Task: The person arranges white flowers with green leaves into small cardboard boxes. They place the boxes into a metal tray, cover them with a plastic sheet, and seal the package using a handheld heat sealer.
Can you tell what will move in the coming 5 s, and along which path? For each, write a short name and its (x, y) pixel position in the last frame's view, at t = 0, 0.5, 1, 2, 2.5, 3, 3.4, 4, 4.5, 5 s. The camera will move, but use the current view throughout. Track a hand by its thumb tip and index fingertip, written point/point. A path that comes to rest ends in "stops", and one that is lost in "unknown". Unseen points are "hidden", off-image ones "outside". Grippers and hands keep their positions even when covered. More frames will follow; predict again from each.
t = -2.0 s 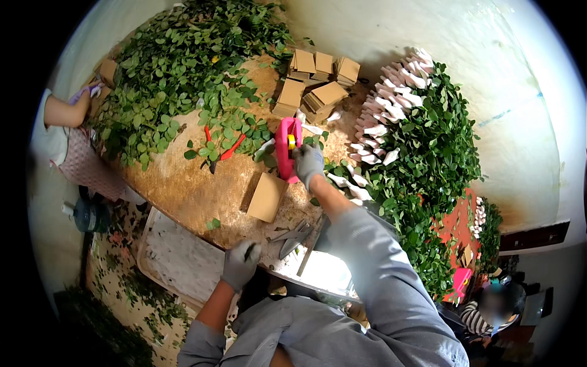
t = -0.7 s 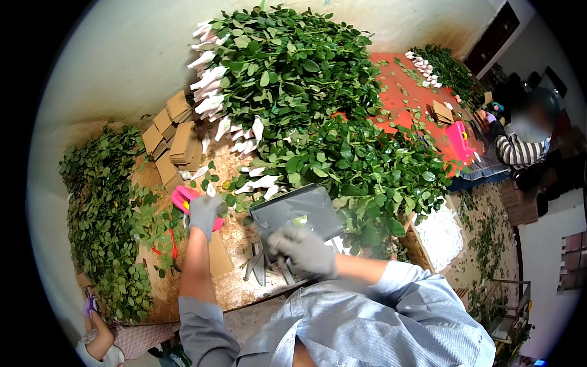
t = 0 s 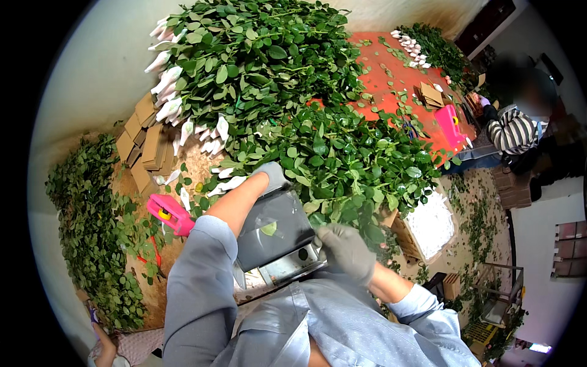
rose bouquet in dark plastic wrap: (280, 223) (288, 222) (284, 223) (281, 222) (277, 218) (283, 222) (284, 226) (373, 259) (422, 299) (430, 329)
left hand: (288, 185)/(278, 180) (286, 262)/(279, 212) (276, 251)/(269, 206) (272, 257)/(257, 211) (230, 252)/(206, 229) (256, 252)/(231, 231) (226, 256)/(216, 240) (187, 214)/(202, 178) (351, 206)/(365, 201) (447, 313)/(441, 305)
right hand: (320, 227)/(319, 247) (318, 246)/(316, 260) (317, 242)/(318, 247) (313, 227)/(317, 228) (319, 218)/(311, 227) (308, 205)/(304, 206) (290, 226)/(283, 222) (381, 251)/(384, 247) (411, 298)/(410, 294) (423, 323)/(421, 313)

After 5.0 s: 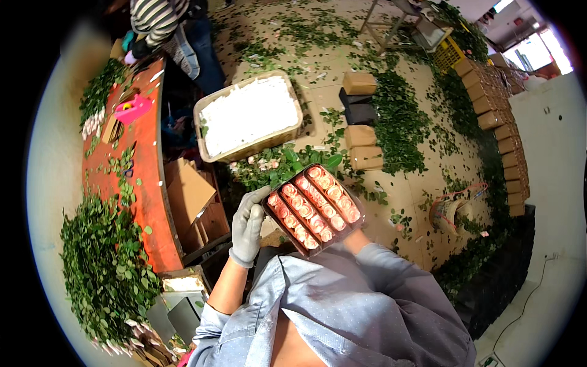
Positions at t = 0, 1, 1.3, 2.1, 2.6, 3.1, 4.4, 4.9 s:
rose bouquet in dark plastic wrap: (312, 207) (296, 208) (285, 210) (285, 213) (284, 212) (285, 212) (289, 206) (271, 211)
left hand: (257, 208)/(268, 192) (235, 215)/(243, 200) (224, 223)/(231, 207) (223, 227)/(234, 211) (221, 227)/(233, 211) (225, 227)/(235, 211) (231, 223)/(240, 208) (219, 228)/(224, 215)
right hand: (328, 189)/(310, 190) (328, 188)/(311, 187) (320, 191)/(304, 190) (317, 191)/(302, 190) (313, 188)/(298, 188) (315, 192)/(300, 191) (320, 189)/(305, 188) (298, 192)/(283, 192)

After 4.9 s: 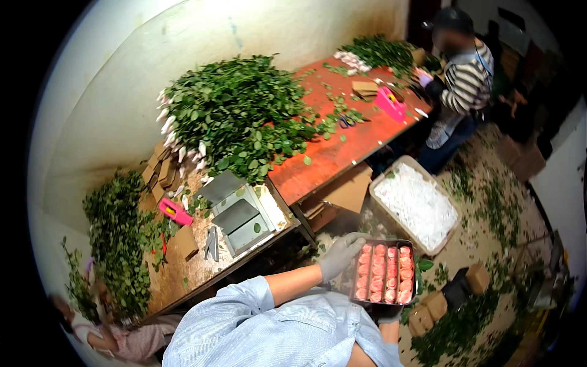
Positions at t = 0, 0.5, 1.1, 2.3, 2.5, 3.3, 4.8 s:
rose bouquet in dark plastic wrap: (383, 272) (318, 218) (245, 184) (256, 172) (280, 172) (272, 178) (243, 185)
small bunch of loose roses with white sleeves: (246, 161) (246, 161) (246, 161) (234, 166) (258, 168) (245, 174) (223, 173)
left hand: (365, 241)/(370, 239) (248, 199)/(257, 191) (207, 206)/(212, 205) (198, 181)/(202, 164) (237, 171)/(233, 150) (229, 167)/(228, 155) (220, 218)/(226, 221)
right hand: (400, 284)/(393, 273) (355, 231)/(354, 228) (272, 180)/(272, 189) (283, 184)/(286, 181) (315, 180)/(317, 183) (308, 182)/(304, 188) (271, 198)/(271, 194)

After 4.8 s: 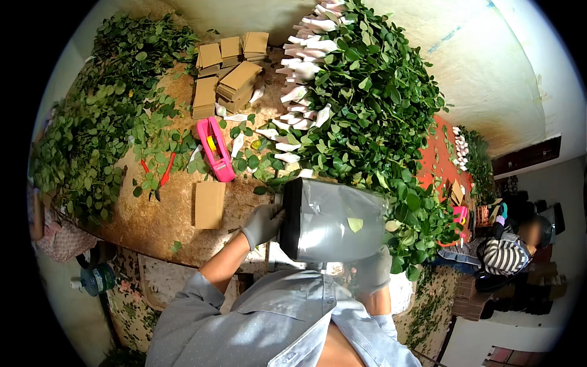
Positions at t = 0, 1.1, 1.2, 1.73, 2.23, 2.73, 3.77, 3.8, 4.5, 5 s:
rose bouquet in dark plastic wrap: (353, 222) (341, 213) (334, 201) (324, 213) (321, 213) (322, 214) (344, 216) stops
blue-handled scissors: hidden hidden hidden hidden hidden hidden (435, 210) (435, 210) (432, 222) (445, 260)
left hand: (284, 212)/(285, 216) (347, 203)/(347, 204) (339, 189)/(338, 191) (269, 181)/(277, 184) (254, 191)/(265, 192) (258, 190)/(268, 193) (272, 190)/(273, 195) (267, 193)/(268, 199) (202, 240)/(202, 245) (365, 237)/(367, 216)
right hand: (360, 250)/(363, 248) (339, 215)/(336, 216) (327, 209)/(327, 211) (352, 229)/(342, 235) (349, 234)/(342, 237) (345, 233)/(338, 236) (440, 214)/(439, 213) (436, 214)/(435, 213) (427, 226)/(432, 222) (428, 267)/(441, 249)

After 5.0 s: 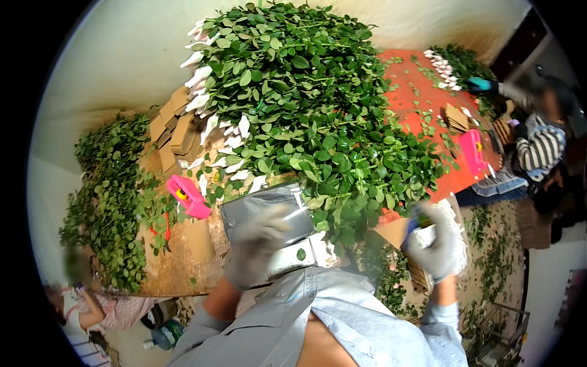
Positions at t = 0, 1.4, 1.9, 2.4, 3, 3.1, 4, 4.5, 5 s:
rose bouquet in dark plastic wrap: (283, 209) (275, 216) (275, 212) (273, 216) (272, 215) (271, 215) (271, 221) (271, 218) (280, 218)
blue-handled scissors: (412, 225) (296, 250) (296, 239) (312, 244) (298, 227) (297, 223) (303, 233) (410, 200) (439, 187)
left hand: (277, 233)/(278, 209) (249, 231)/(249, 217) (249, 231)/(251, 217) (238, 231)/(235, 213) (240, 233)/(232, 210) (239, 233)/(231, 211) (227, 232)/(223, 218) (225, 229)/(220, 213) (252, 222)/(247, 202)
right hand: (415, 233)/(420, 206) (298, 250)/(291, 252) (307, 233)/(295, 235) (320, 258)/(325, 236) (306, 233)/(296, 213) (306, 228)/(298, 206) (302, 248)/(307, 223) (410, 198)/(415, 195) (437, 185)/(442, 182)

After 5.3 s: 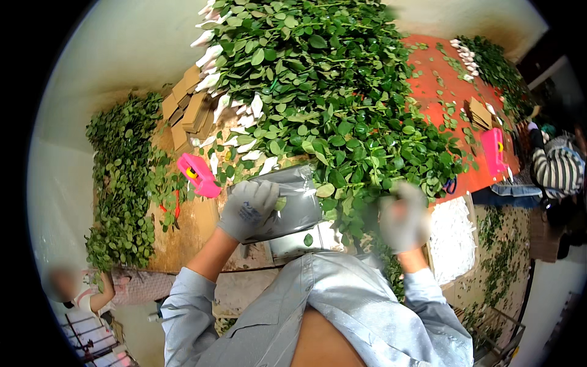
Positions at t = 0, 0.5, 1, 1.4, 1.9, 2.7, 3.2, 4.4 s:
rose bouquet in dark plastic wrap: (293, 200) (290, 205) (287, 206) (273, 212) (272, 204) (298, 165) hidden (289, 203)
left hand: (269, 205)/(275, 188) (301, 187)/(304, 178) (291, 189)/(300, 175) (284, 182)/(293, 170) (286, 176)/(297, 161) (300, 167)/(303, 156) (264, 181)/(266, 157) (261, 214)/(233, 187)
right hand: (388, 200)/(397, 183) (307, 190)/(322, 172) (306, 190)/(317, 174) (298, 188)/(307, 176) (296, 184)/(303, 173) (296, 172)/(302, 170) (267, 171)/(269, 165) (271, 204)/(260, 192)

